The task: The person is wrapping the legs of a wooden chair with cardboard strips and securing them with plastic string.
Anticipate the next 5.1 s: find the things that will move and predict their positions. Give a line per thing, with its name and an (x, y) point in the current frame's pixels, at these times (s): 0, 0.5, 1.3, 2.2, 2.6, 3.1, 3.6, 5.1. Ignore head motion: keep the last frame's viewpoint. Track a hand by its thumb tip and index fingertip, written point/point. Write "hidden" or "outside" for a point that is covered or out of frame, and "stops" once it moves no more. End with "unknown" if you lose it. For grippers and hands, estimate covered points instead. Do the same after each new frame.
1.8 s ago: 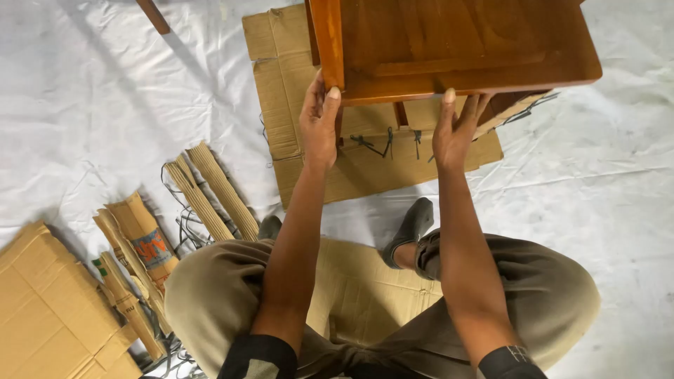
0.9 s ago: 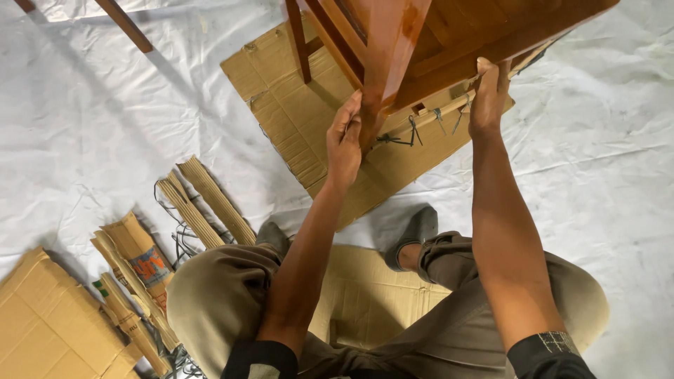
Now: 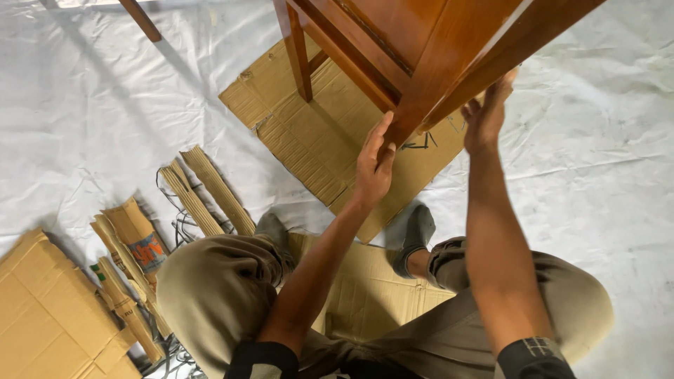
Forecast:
glossy wooden chair: (421, 51) (444, 79) stops
cardboard strip with red and blue print: (143, 245) (143, 245) (143, 245) (143, 245) (143, 245) (164, 262) (179, 259) (360, 191)
left hand: (393, 149)/(391, 117) (336, 195)/(336, 186) (275, 240)/(275, 234) (223, 289)/(226, 280) (195, 327)/(186, 323) (195, 315)/(183, 312) (193, 310)/(188, 309) (327, 246)/(321, 236)
right hand: (512, 85)/(492, 69) (376, 177)/(369, 190) (290, 227)/(294, 228) (223, 274)/(227, 273) (246, 298)/(250, 290) (266, 300)/(270, 293) (270, 293)/(272, 287) (334, 240)/(348, 213)

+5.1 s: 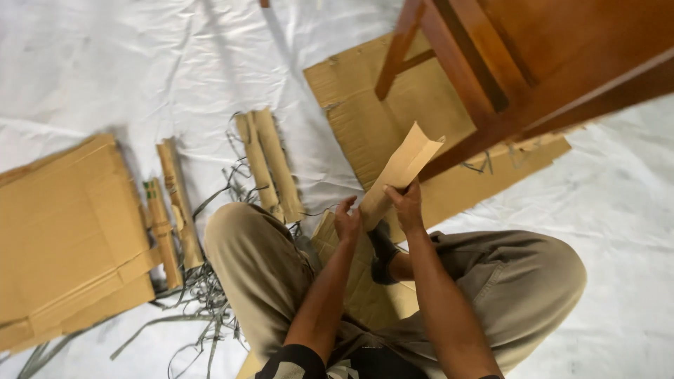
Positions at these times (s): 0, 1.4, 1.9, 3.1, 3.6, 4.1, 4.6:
cardboard strip with red and blue print: (400, 174) (461, 154) (460, 152) (456, 163) (453, 166) (445, 175) (440, 167)
left hand: (358, 207)/(356, 196) (478, 160)/(468, 140) (481, 161)/(473, 138) (481, 169)/(465, 139) (473, 176)/(452, 139) (433, 180)/(426, 159) (374, 203)/(368, 193)
right hand: (380, 188)/(398, 171) (456, 161)/(476, 147) (464, 160)/(461, 159) (451, 173)/(475, 155) (448, 179)/(477, 159) (429, 188)/(462, 182) (375, 217)/(389, 213)

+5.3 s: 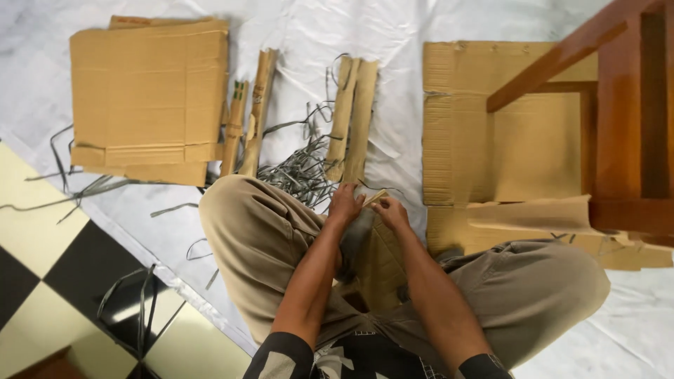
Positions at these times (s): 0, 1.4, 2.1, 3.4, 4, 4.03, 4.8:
piece of dark plastic string: (376, 188) (349, 182) (378, 180) (387, 167) (420, 190) (425, 193) (495, 250)
left hand: (363, 195)/(357, 186) (339, 179)/(334, 177) (376, 191)/(372, 183) (378, 170)/(380, 168) (423, 182)/(421, 185) (427, 183)/(425, 186) (564, 233)/(568, 185)
right hand: (371, 205)/(381, 200) (371, 201)/(378, 196) (375, 164)/(376, 168) (391, 168)/(389, 171) (435, 203)/(434, 205) (440, 206)/(438, 209) (523, 255)/(516, 254)

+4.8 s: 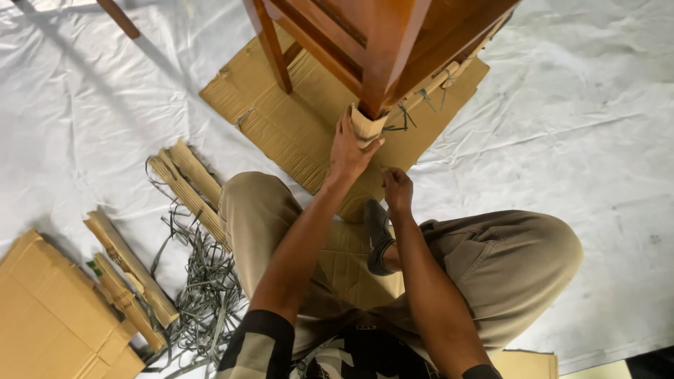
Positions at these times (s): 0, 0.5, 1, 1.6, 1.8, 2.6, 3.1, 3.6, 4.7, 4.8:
piece of dark plastic string: (383, 175) (391, 160) (372, 140) (363, 132) (360, 133) (358, 125) (361, 134) (368, 140) stops
left hand: (381, 136)/(348, 105) (374, 133)/(353, 124) (372, 141)/(359, 130) (346, 117)/(354, 111) (352, 111)/(353, 111) (350, 128)/(354, 136) (358, 135)/(358, 144) (362, 138)/(359, 140) (367, 156)/(370, 154) (366, 155)/(369, 153)
right hand: (385, 170)/(382, 174) (394, 143)/(390, 148) (369, 139)/(377, 126) (357, 135)/(369, 127) (355, 134)/(365, 128) (353, 122)/(376, 129) (368, 133)/(383, 125) (373, 153)/(369, 141) (364, 138)/(366, 134) (364, 138)/(363, 134)

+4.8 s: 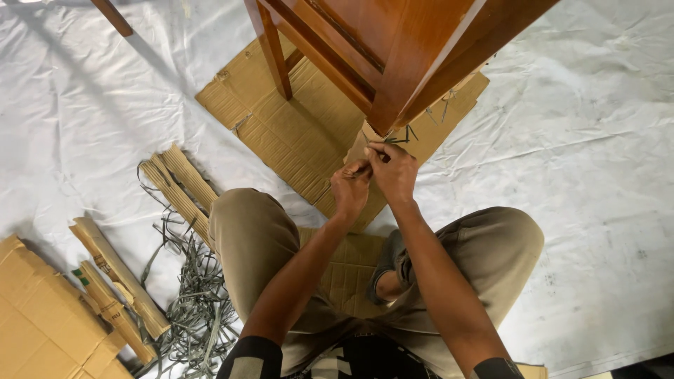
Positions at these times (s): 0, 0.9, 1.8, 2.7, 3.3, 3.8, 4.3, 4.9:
left hand: (371, 166)/(373, 164) (368, 163)/(367, 161) (366, 148)/(369, 151) (375, 162)/(375, 152) (365, 160)/(366, 158) (360, 151)/(361, 148) (365, 161)/(369, 160) (364, 154)/(365, 157)
right hand: (369, 150)/(368, 146) (382, 162)/(373, 156) (379, 156)/(380, 158) (379, 159)/(377, 157) (379, 156)/(379, 155) (386, 157)/(380, 152) (383, 158)/(378, 152) (369, 158)/(368, 152)

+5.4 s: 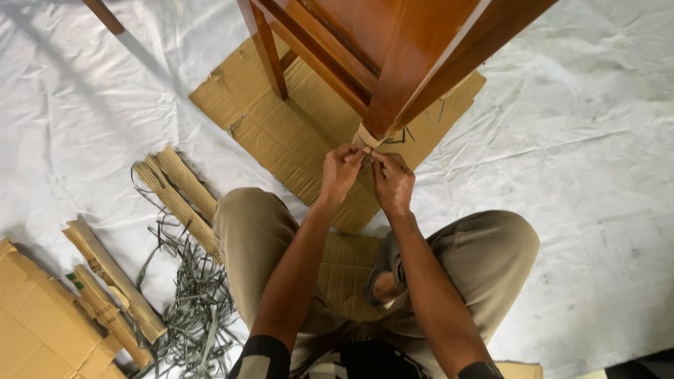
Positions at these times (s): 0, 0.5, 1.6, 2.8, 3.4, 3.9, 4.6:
left hand: (364, 151)/(362, 157) (365, 151)/(367, 154) (368, 157)/(370, 153) (363, 145)/(363, 144) (371, 150)/(365, 145) (376, 157)/(362, 153) (354, 180)/(348, 173)
right hand: (374, 157)/(371, 153) (374, 156)/(374, 155) (378, 155)/(372, 149) (387, 157)/(388, 156) (381, 170)/(380, 171) (381, 174)/(382, 170) (361, 185)/(363, 183)

